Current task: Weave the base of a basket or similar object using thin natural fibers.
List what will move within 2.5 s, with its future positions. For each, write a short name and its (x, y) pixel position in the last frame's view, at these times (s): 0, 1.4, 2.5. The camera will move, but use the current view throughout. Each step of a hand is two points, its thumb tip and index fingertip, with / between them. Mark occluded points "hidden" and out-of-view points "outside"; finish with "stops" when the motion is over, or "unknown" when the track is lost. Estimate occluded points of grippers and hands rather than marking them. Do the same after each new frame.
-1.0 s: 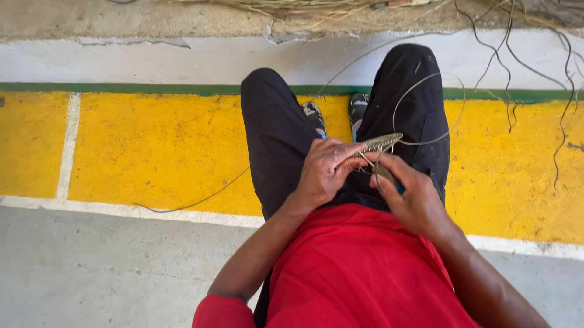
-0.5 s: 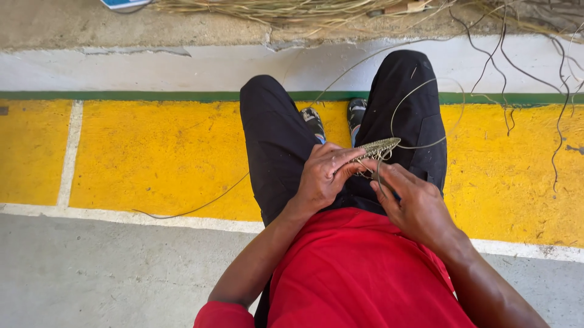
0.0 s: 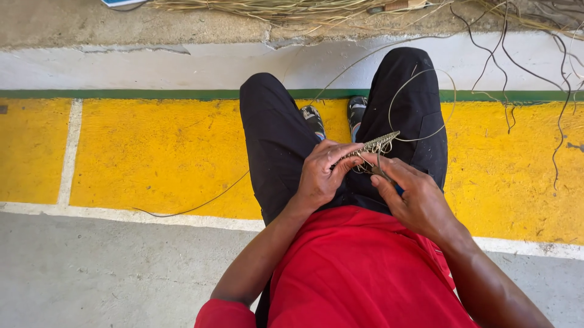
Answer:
blue-handled awl: (388, 179) hidden (413, 221)
left hand: (359, 160)/(360, 141) (358, 161)/(361, 139) (326, 137)/(329, 135)
right hand: (373, 180)/(367, 153) (371, 180)/(365, 153) (401, 167)/(407, 157)

